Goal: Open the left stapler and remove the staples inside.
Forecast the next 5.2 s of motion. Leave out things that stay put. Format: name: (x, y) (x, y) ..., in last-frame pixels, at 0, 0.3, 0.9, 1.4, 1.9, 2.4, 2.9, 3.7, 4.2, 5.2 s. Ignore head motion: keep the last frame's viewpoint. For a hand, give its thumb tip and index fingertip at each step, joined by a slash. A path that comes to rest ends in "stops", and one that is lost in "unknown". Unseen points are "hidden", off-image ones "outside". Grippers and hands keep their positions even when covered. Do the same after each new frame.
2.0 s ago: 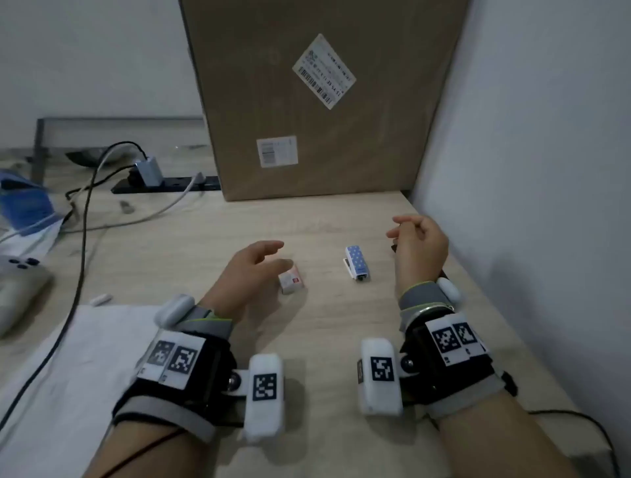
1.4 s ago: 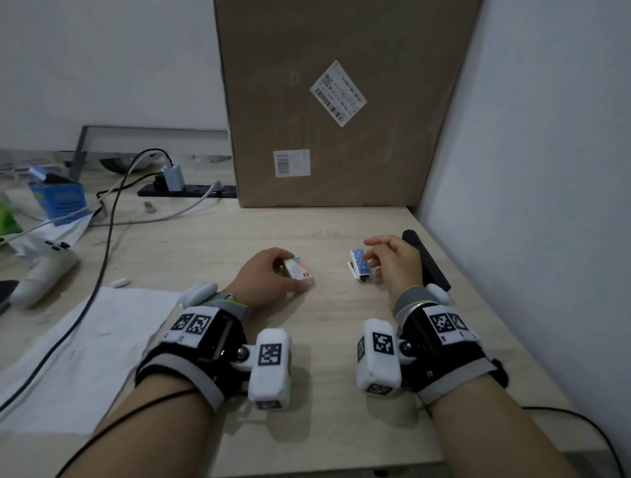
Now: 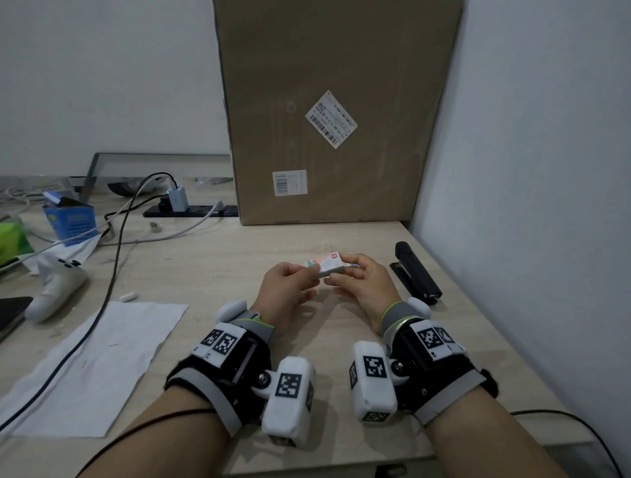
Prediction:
small staple box: (325, 264) (319, 269) (317, 272) (313, 269) (303, 269) (300, 272) (304, 273) (299, 271) (285, 265) (298, 270)
strip of staples: hidden hidden hidden hidden hidden hidden hidden (330, 272) (319, 316) (320, 314)
left hand: (316, 265)/(310, 273) (304, 267)/(306, 272) (310, 265)/(310, 284) (294, 262)/(295, 276) (314, 263)/(320, 264) (312, 267)/(308, 263) (315, 266)/(304, 260) (307, 267)/(297, 265) (293, 259)/(280, 256) (306, 264)/(293, 257)
right hand: (329, 278)/(334, 257) (330, 275)/(331, 261) (327, 280)/(328, 260) (337, 271)/(333, 257) (335, 268)/(328, 257) (332, 275)/(325, 256) (322, 283)/(322, 266) (329, 268)/(336, 263) (316, 305)/(314, 300) (344, 261)/(344, 268)

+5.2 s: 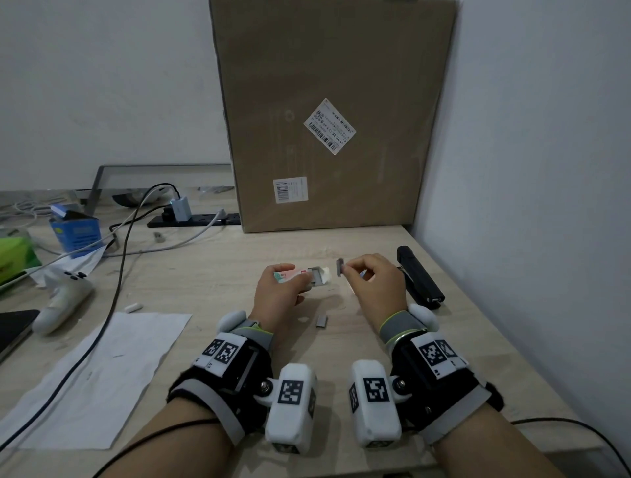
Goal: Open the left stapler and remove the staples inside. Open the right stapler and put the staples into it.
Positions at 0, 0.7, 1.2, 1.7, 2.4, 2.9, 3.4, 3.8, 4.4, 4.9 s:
small staple box: (300, 277) (301, 272) (309, 275) (316, 274) (316, 272) (294, 286) hidden hidden hidden hidden
small blue dotted stapler: (356, 278) (356, 278) (356, 278) (356, 278) (356, 278) (354, 278) (326, 273) (330, 277) (341, 269) (316, 262)
strip of staples: (339, 267) (336, 309) stops
left hand: (308, 271)/(294, 264) (308, 268)/(297, 262) (320, 272)/(308, 259) (308, 251)/(321, 258) (309, 273)/(309, 267) (286, 285)/(282, 277) (321, 279)/(324, 271) (328, 285)/(323, 285) (323, 280)/(322, 268) (300, 268)/(303, 260)
right hand: (345, 268)/(346, 274) (341, 266)/(333, 254) (334, 276)/(334, 261) (325, 271)/(325, 257) (326, 280)/(342, 252) (359, 280)/(360, 282) (341, 277)/(330, 267) (320, 281)/(328, 275) (379, 252)/(361, 256) (331, 287)/(338, 290)

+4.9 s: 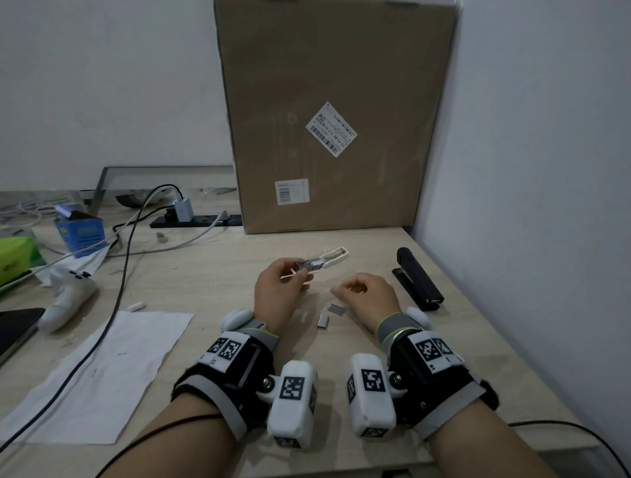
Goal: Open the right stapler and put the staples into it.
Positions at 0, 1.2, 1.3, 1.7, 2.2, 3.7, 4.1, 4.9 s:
small blue dotted stapler: (317, 262) (326, 270) (327, 272) (327, 275) (329, 278) (325, 282) (324, 282) (335, 265)
strip of staples: (336, 309) (356, 265) (355, 267) (350, 267) (354, 265) (333, 277) (331, 279) hidden
left hand: (302, 268)/(304, 261) (312, 276)/(315, 269) (313, 276)/(315, 270) (316, 279)/(320, 272) (317, 284)/(320, 275) (327, 286)/(328, 279) (328, 286)/(329, 278) (320, 278)/(321, 267)
right hand: (332, 287)/(338, 291) (350, 269)/(349, 258) (348, 270)/(349, 258) (345, 266)/(348, 260) (347, 270)/(352, 260) (332, 275)/(332, 276) (330, 280)/(330, 278) (367, 251)/(374, 244)

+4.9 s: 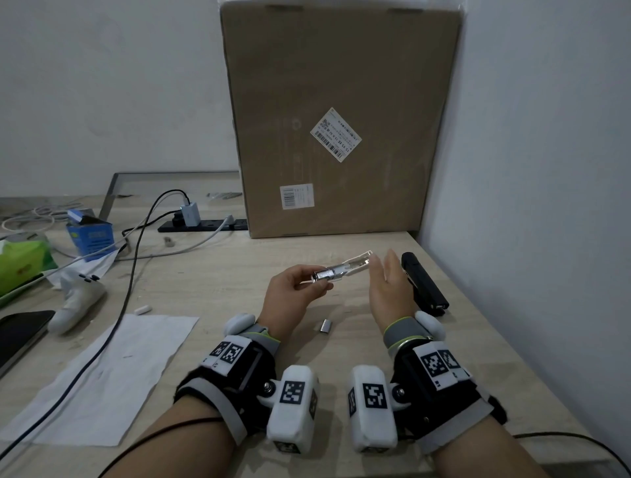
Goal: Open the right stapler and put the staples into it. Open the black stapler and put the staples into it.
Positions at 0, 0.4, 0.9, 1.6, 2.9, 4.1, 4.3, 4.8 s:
small blue dotted stapler: (338, 270) (330, 272) (319, 280) (321, 284) (358, 292) stops
black stapler: (425, 283) (425, 283) (425, 283) (425, 283) (417, 274) (337, 273) (341, 275) (344, 274)
left hand: (323, 283)/(324, 272) (323, 284)/(325, 273) (311, 267)/(323, 280) (312, 275)/(314, 287) (289, 275)/(300, 276) (322, 280)/(324, 275) stops
right hand: (370, 256)/(378, 249) (346, 261)/(328, 255) (325, 286)/(320, 266) (325, 291)/(325, 275) (403, 294)/(418, 273) (337, 279)/(340, 259) (335, 276)/(346, 265) (341, 268)/(351, 263)

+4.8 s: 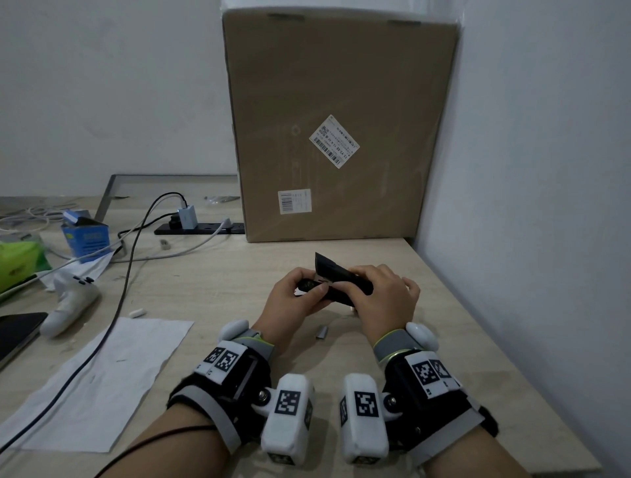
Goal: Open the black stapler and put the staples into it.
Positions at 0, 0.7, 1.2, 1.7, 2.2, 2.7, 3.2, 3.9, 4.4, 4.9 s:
black stapler: (340, 280) (360, 283) (363, 280) (334, 263) (332, 266) (352, 287) (359, 298) (360, 299) (361, 301) (355, 279)
strip of staples: (322, 332) (322, 332) (322, 332) (322, 332) (316, 333) (333, 276) (322, 284) (323, 285) (322, 289) hidden
left hand: (323, 286)/(324, 284) (316, 281)/(315, 274) (317, 284)/(322, 272) (296, 273)/(299, 265) (296, 273)/(298, 267) (317, 287)/(321, 279) (328, 296)/(333, 288) (331, 297)/(335, 290) (331, 299)/(336, 292) (317, 281)/(320, 276)
right hand: (338, 274)/(348, 269) (394, 259)/(422, 247) (414, 275)/(420, 276) (336, 294)/(328, 293) (316, 337)/(309, 329) (336, 278)/(333, 272) (330, 286)/(327, 278) (330, 286)/(326, 280) (325, 289)/(322, 281) (377, 258)/(369, 257)

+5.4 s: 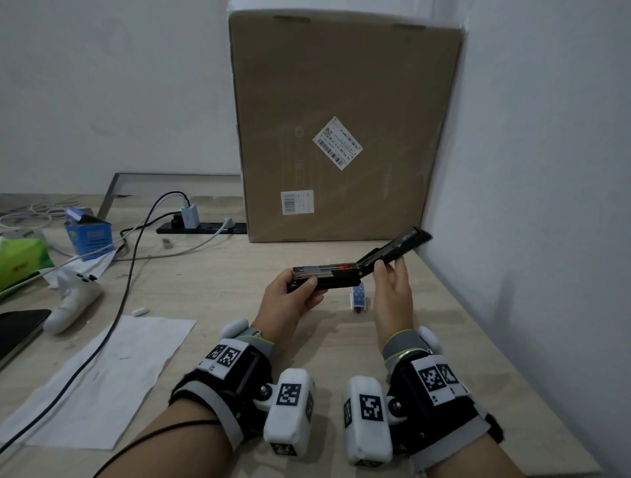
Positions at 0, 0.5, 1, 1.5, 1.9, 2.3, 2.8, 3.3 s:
small staple box: hidden hidden hidden (300, 300) (300, 300) (296, 299) (307, 302) (314, 299)
small blue dotted stapler: (358, 298) (358, 298) (358, 298) (358, 298) (358, 298) (358, 298) (371, 294) (378, 292)
black stapler: (355, 270) (325, 277) (320, 286) (414, 275) (416, 281) (418, 287) stops
left hand: (313, 278)/(317, 270) (312, 265)/(323, 270) (296, 263)/(290, 274) (294, 288)/(293, 279) (302, 297)/(304, 287) (296, 311)/(301, 284) (312, 316)/(306, 288) (315, 306)/(310, 284)
right hand: (379, 260)/(388, 245) (351, 270)/(347, 253) (332, 295)/(333, 283) (409, 287)/(414, 296) (408, 299)/(426, 301) (349, 310)/(356, 277) (371, 305)/(364, 282) (390, 307)/(371, 280)

